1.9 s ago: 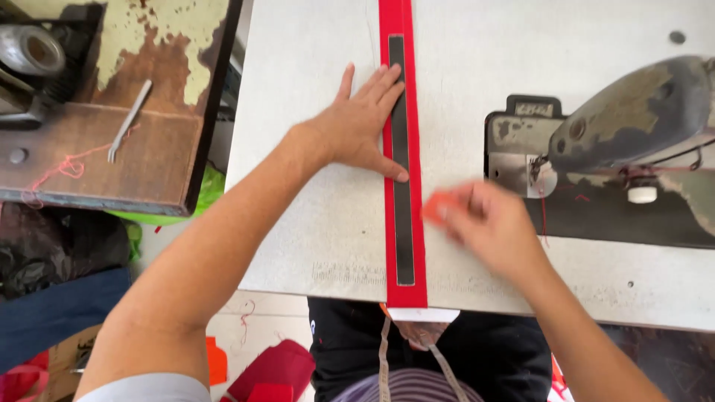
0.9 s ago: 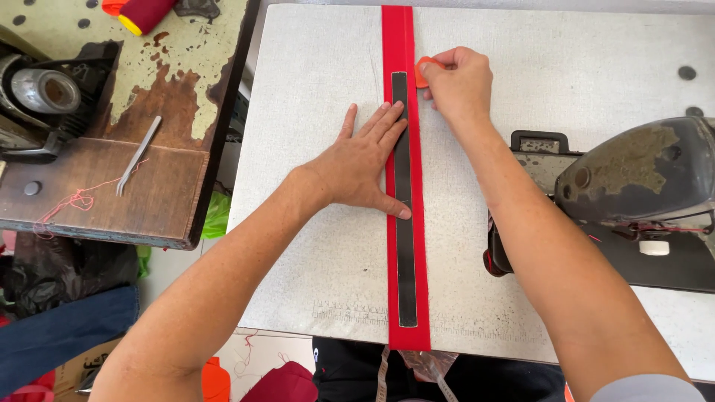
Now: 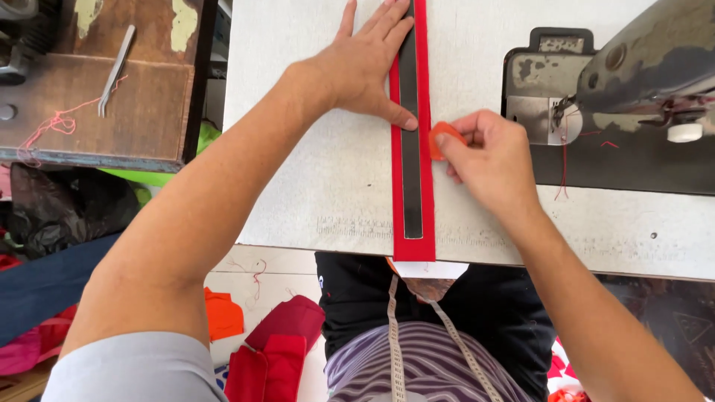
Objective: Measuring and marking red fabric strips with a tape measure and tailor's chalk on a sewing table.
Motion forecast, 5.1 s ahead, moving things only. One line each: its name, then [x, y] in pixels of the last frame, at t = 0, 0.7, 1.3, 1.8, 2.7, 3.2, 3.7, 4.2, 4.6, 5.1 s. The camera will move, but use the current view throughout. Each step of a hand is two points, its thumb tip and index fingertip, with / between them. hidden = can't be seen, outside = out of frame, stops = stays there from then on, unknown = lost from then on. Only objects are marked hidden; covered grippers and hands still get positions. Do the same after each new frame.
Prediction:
orange tailor's chalk: [445, 140] [450, 185] [447, 195] [494, 204] [483, 194] [493, 195] [485, 192] [485, 195] [485, 211] [484, 210]
long dark metal ruler: [410, 112] [410, 112] [410, 112] [411, 81] [401, 145] [407, 115] [409, 144] [412, 143] [415, 137] [416, 137]
left hand: [417, 134]/[415, 15] [420, 128]/[416, 73] [424, 208]/[415, 105] [427, 174]/[416, 72] [426, 253]/[413, 142] [427, 222]/[417, 110] [430, 170]/[423, 76] [431, 161]/[426, 70] [426, 168]/[426, 65] [427, 169]/[427, 65]
right hand: [440, 134]/[444, 141] [442, 183]/[444, 190] [439, 192]/[442, 195] [497, 203]/[499, 201] [488, 201]/[492, 195] [498, 195]/[501, 191] [491, 195]/[495, 191] [488, 199]/[492, 195] [491, 215]/[494, 209] [489, 213]/[492, 208]

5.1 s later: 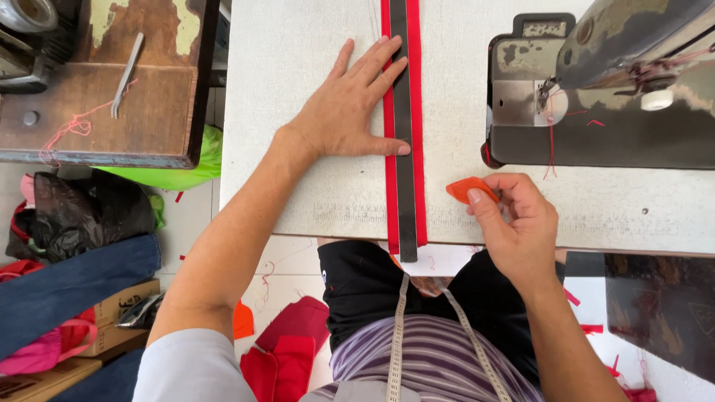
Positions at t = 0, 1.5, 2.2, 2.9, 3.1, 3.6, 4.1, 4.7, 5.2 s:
orange tailor's chalk: [469, 191] [471, 169] [421, 2] [426, 148] [429, 198] [452, 35] [429, 3] [426, 23] [429, 109]
left hand: [413, 154]/[409, 56] [415, 160]/[404, 60] [408, 163]/[399, 54] [408, 169]/[402, 58] [408, 170]/[402, 58] [413, 171]/[402, 61] [407, 170]/[400, 55] [406, 170]/[400, 56] [404, 170]/[400, 94]
right hand: [474, 193]/[477, 189] [473, 172]/[477, 166] outside [421, 145]/[424, 154] [423, 198]/[429, 206] [452, 35]/[451, 34] outside/[427, 1] [424, 21]/[422, 26] [424, 103]/[427, 113]

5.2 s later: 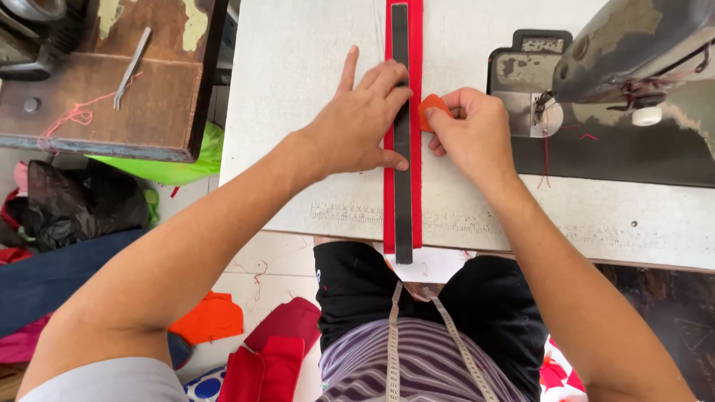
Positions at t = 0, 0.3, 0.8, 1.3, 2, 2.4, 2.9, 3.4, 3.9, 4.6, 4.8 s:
orange tailor's chalk: [432, 112] [433, 111] [433, 111] [430, 146] [473, 192] [477, 186] [452, 250] [448, 254] [440, 83] [431, 58] [432, 62]
long dark metal ruler: [402, 132] [402, 132] [402, 132] [402, 132] [401, 62] [404, 96] [405, 150] [409, 154] stops
long red fabric strip: [416, 95] [416, 95] [416, 95] [416, 95] [412, 122] [417, 90] [417, 98] stops
left hand: [405, 172]/[405, 96] [408, 200]/[412, 103] [408, 200]/[411, 102] [408, 200]/[408, 105] [408, 105]/[407, 15] [418, 156]/[416, 59] [415, 217]/[415, 121] [421, 222]/[418, 123] stops
right hand: [428, 106]/[431, 116] [429, 108]/[429, 115] [428, 107]/[430, 113] [427, 148]/[426, 154] [481, 194]/[477, 192] [484, 188]/[479, 187] [456, 253]/[442, 237] [450, 257]/[438, 247] [438, 82]/[439, 84] [433, 56]/[429, 65] [435, 60]/[431, 69]

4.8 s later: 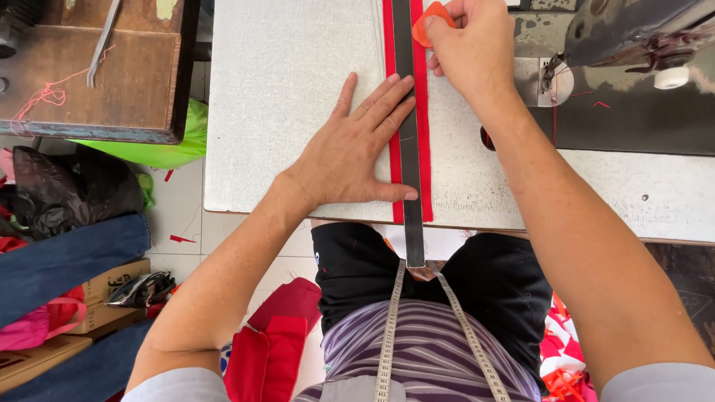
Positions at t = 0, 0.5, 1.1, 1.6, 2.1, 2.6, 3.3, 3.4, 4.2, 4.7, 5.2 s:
orange tailor's chalk: [431, 25] [438, 165] [467, 101] [441, 58] [435, 31] [436, 55] [445, 201] [446, 210] [614, 208] [711, 206] outside
long dark metal ruler: [408, 130] [408, 130] [406, 130] [406, 131] [406, 131] [406, 131] [406, 131] [406, 131] [602, 262] [706, 121] outside
long red fabric strip: [420, 67] [420, 67] [420, 67] [420, 67] [420, 67] [420, 67] [420, 67] [420, 67] [414, 76] [410, 64] [468, 94]
left hand: [422, 200]/[414, 96] [421, 201]/[413, 95] [419, 201]/[412, 90] [425, 207]/[406, 89] [424, 206]/[407, 88] [420, 202]/[409, 83] [422, 206]/[408, 82] [423, 205]/[408, 83] [439, 183]/[416, 127] [423, 119]/[411, 133] [476, 241]/[467, 250]
right hand: [435, 23]/[430, 33] [430, 163]/[438, 173] [463, 99]/[462, 99] [440, 62]/[443, 60] [429, 29]/[429, 33] [433, 50]/[433, 59] [440, 202]/[441, 210] [440, 212]/[442, 222] [643, 396]/[644, 386] outside [523, 251]/[499, 247]

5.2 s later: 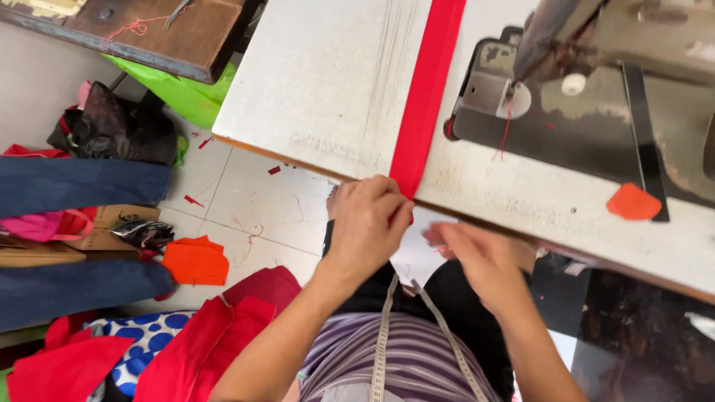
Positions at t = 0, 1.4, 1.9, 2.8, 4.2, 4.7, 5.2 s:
long red fabric strip: [428, 84] [434, 144] [442, 169] [450, 190] [351, 253] [449, 303] [449, 303]
large red garment piece: [207, 352] [207, 352] [207, 352] [207, 352] [207, 352] outside outside
left hand: [409, 205]/[402, 213] [410, 239]/[403, 187] [431, 196]/[410, 149] [475, 157]/[447, 144] [273, 276]/[252, 266] outside outside
right hand: [450, 228]/[435, 228] [411, 269]/[414, 271] [443, 335]/[457, 351] [465, 342]/[449, 334] unknown

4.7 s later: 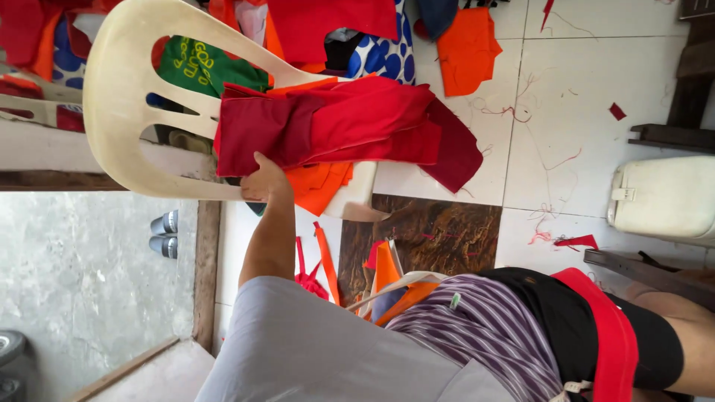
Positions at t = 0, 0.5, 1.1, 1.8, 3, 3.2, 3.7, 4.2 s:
long red fabric strip: [613, 329] [613, 329] [613, 329] [613, 329] [613, 329] [613, 329] [613, 329] [585, 378]
large red garment piece: [330, 128] [328, 146] outside outside hidden outside outside outside
left hand: [259, 156]/[246, 179] [331, 107]/[326, 117] [616, 342]/[666, 271] outside outside outside outside outside

